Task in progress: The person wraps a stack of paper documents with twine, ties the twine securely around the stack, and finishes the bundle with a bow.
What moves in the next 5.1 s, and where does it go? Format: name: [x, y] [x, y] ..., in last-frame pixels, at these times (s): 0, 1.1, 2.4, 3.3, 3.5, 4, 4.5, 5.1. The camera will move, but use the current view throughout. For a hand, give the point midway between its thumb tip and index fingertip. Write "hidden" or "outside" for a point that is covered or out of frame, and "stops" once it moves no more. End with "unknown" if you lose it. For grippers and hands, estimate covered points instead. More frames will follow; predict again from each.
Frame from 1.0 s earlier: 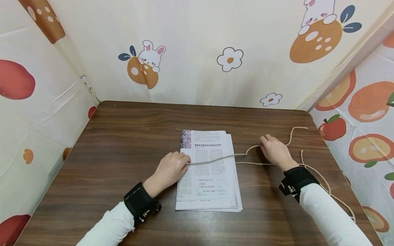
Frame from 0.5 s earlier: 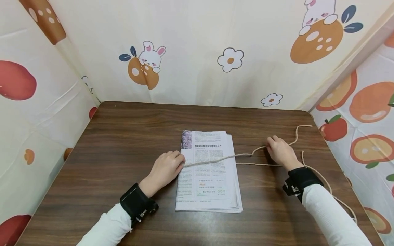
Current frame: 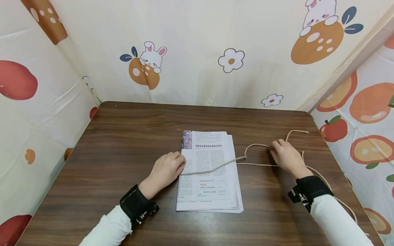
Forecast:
left hand: [183, 165] [182, 169] [186, 170] [217, 176] [218, 179] [213, 173] [195, 163] [177, 153]
right hand: [273, 150] [315, 179] [290, 171] [229, 176] [225, 178] [229, 181] [251, 191] [262, 199]

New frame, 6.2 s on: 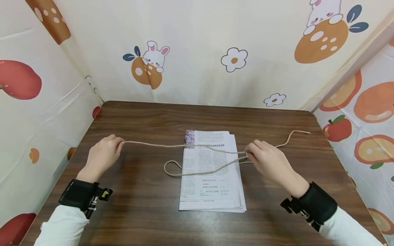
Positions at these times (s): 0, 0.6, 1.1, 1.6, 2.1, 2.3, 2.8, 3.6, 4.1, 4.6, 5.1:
beige twine: [219, 168] [219, 168] [219, 169] [217, 170] [217, 171] [217, 170] [216, 171] [208, 160] [207, 150] [197, 150] [203, 144]
left hand: [122, 145] [112, 146] [106, 149] [136, 149] [170, 157] [180, 164] [190, 174] [188, 156] [185, 144] [183, 141] [182, 144]
right hand: [249, 153] [222, 134] [210, 138] [206, 154] [208, 151] [211, 150] [214, 157] [213, 164] [206, 165] [196, 153] [195, 155]

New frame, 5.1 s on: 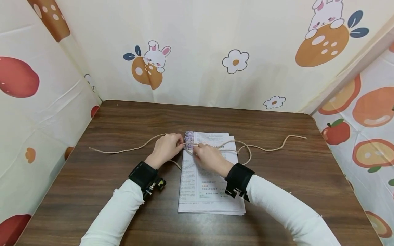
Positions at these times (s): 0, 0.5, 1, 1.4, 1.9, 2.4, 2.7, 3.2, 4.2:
beige twine: [203, 146] [210, 150] [212, 151] [213, 153] [204, 152] [201, 153] [211, 155] [213, 154] [215, 164]
left hand: [182, 145] [179, 147] [178, 148] [180, 150] [182, 152] [183, 152] [182, 152] [179, 151] [199, 169]
right hand: [195, 156] [210, 173] [235, 187] [228, 181] [201, 165] [198, 166] [208, 171] [228, 185] [250, 150]

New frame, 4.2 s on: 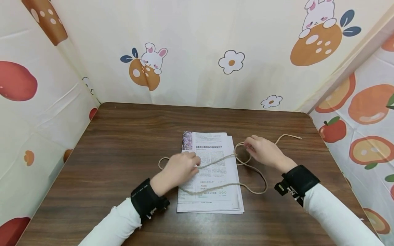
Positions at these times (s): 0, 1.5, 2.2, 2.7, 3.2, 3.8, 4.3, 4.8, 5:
left hand: [197, 168] [158, 183] [115, 178] [142, 171] [183, 172] [167, 173] [146, 175] [147, 173] [161, 171]
right hand: [247, 149] [269, 151] [276, 154] [261, 152] [250, 154] [256, 156] [264, 154] [267, 152] [255, 151]

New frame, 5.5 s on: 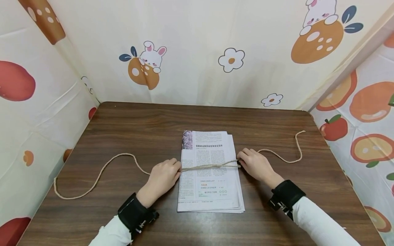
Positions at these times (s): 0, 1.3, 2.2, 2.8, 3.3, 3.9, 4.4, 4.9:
beige twine: [211, 166] [210, 168] [210, 167] [210, 166] [211, 167] [211, 173] [210, 174] [208, 168]
left hand: [178, 172] [172, 170] [180, 171] [178, 173] [186, 187] [203, 206] [199, 205] [184, 192]
right hand: [241, 161] [267, 152] [246, 161] [247, 155] [234, 139] [217, 139] [220, 142] [234, 148]

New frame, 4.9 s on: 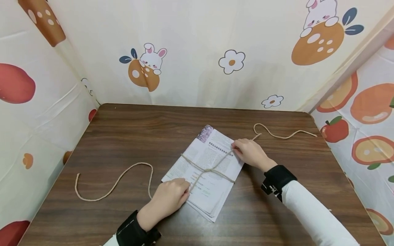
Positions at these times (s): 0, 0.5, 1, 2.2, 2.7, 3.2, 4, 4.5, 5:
beige twine: [208, 170] [207, 166] [207, 164] [204, 164] stops
left hand: [185, 195] [179, 181] [179, 171] [173, 163] [170, 160] [169, 160] [169, 158] stops
right hand: [234, 149] [242, 158] [246, 169] [247, 168] [249, 161] [249, 160] [247, 161] stops

